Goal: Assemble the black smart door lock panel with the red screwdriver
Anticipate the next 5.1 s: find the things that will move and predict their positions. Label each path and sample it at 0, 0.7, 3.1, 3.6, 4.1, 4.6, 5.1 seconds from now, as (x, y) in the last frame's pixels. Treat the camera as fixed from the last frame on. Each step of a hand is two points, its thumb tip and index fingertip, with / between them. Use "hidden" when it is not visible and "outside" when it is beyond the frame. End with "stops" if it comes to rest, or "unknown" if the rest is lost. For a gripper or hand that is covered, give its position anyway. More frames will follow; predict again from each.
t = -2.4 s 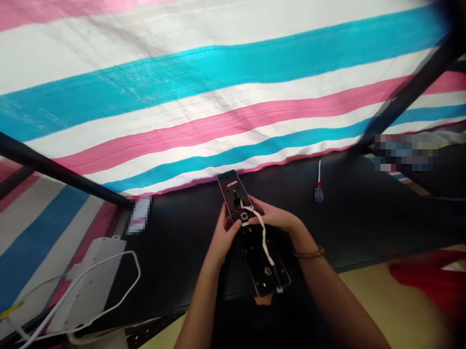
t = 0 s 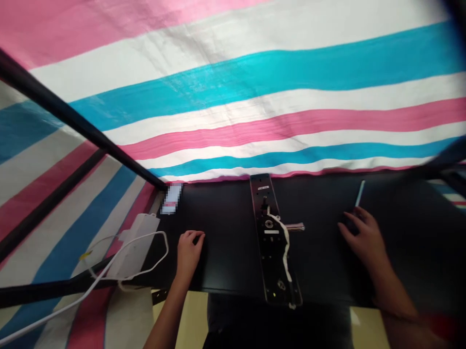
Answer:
left hand: (203, 234)/(204, 235) (266, 164)/(266, 165) (268, 177)/(273, 176) (269, 178)/(274, 176) (272, 179)/(274, 178) (273, 180)/(273, 178) (267, 183)/(273, 180)
right hand: (340, 223)/(343, 214) (339, 221)/(337, 213) (326, 324)/(319, 301) (313, 232)/(307, 226) stops

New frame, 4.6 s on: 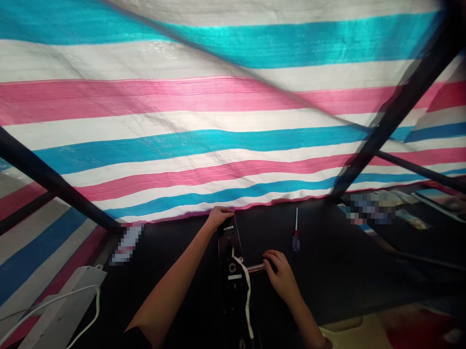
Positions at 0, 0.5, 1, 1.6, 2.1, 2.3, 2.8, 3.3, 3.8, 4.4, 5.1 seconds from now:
red screwdriver: (296, 232) (296, 232) (296, 232) (296, 232) (294, 229) (285, 230) (254, 207) (248, 209) (245, 209) (246, 208) (240, 206)
right hand: (266, 261)/(262, 257) (266, 261)/(262, 258) (267, 262)/(262, 258) (279, 252)/(280, 245) (294, 241)/(296, 231) (302, 236)/(302, 231) (270, 202)/(275, 201) (257, 201)/(263, 200) (252, 202)/(258, 200) (254, 201)/(260, 199) (246, 196)/(253, 196)

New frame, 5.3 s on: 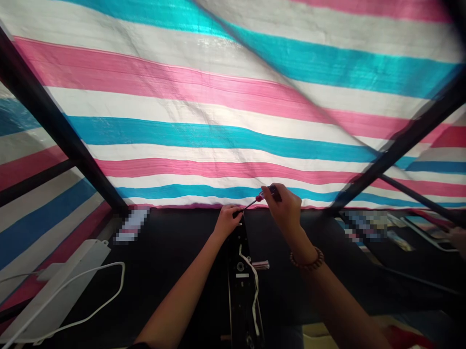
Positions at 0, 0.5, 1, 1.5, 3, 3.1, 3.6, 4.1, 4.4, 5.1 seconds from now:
red screwdriver: (258, 199) (255, 196) (252, 195) (247, 200) (260, 204) (260, 203) (261, 204) (262, 204) (264, 206) (267, 203)
left hand: (241, 213)/(245, 210) (241, 213)/(244, 209) (235, 217)/(237, 207) (233, 223)/(225, 211) (241, 216)/(243, 212) (241, 216)/(243, 212) (242, 216)/(244, 210) stops
right hand: (263, 190)/(268, 191) (257, 186)/(257, 187) (255, 190)/(248, 175) (246, 197)/(244, 190) (268, 202)/(265, 196) (268, 202)/(265, 196) (269, 203)/(266, 197) (270, 203)/(268, 197) (271, 205)/(269, 199) (276, 203)/(275, 196)

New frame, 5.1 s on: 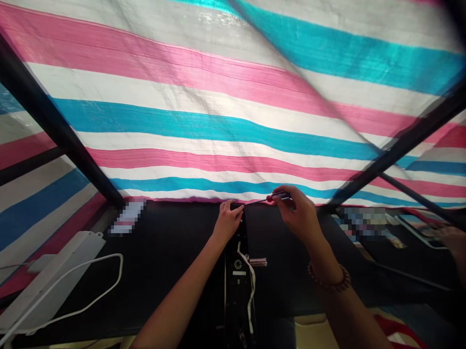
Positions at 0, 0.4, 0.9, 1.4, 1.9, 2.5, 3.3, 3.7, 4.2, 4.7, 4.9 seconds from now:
right hand: (276, 199)/(275, 192) (278, 199)/(278, 192) (281, 201)/(280, 193) (282, 202)/(281, 194) (282, 203)/(280, 195) stops

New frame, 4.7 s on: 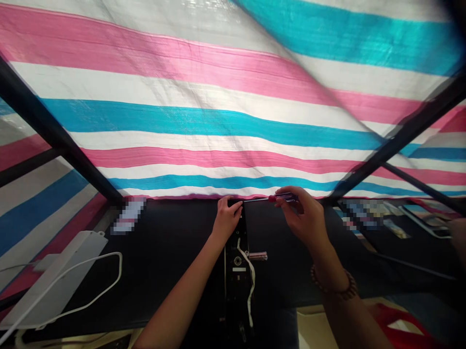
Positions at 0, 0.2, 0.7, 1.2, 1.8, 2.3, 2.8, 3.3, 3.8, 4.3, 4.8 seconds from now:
red screwdriver: (272, 198) (271, 198) (261, 191) (246, 189) (239, 186) stops
left hand: (240, 207)/(243, 202) (239, 207)/(243, 203) (235, 208)/(230, 199) (233, 214)/(224, 202) stops
right hand: (280, 200)/(279, 193) (279, 200)/(277, 191) (270, 189)/(262, 171) (249, 183)/(244, 178) (244, 181)/(234, 172) (240, 176)/(232, 167) (242, 177)/(234, 171) (241, 176)/(238, 170) (240, 175)/(236, 165) stops

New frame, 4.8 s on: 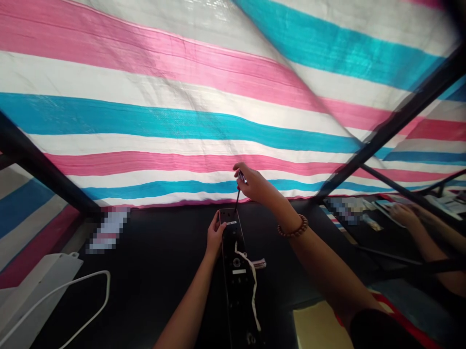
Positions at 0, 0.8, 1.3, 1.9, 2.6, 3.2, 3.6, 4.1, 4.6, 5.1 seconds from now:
red screwdriver: (239, 190) (237, 194) (238, 193) (237, 194) (241, 192) (241, 192) (259, 191) (289, 235) (282, 234) (282, 235)
left hand: (226, 221)/(219, 211) (226, 221)/(218, 211) (227, 221)/(219, 211) (227, 221)/(218, 211) (227, 221)/(219, 212) (227, 222)/(219, 212) (227, 222)/(220, 211) (229, 224)/(222, 214) (230, 273)/(220, 250) (147, 280)/(150, 271)
right hand: (238, 180)/(233, 172) (235, 188)/(230, 181) (240, 186)/(232, 175) (237, 185)/(230, 173) (238, 184)/(235, 173) (240, 184)/(237, 174) (262, 179)/(269, 176) (292, 236)/(296, 238) (288, 242)/(290, 236) (288, 243)/(290, 235)

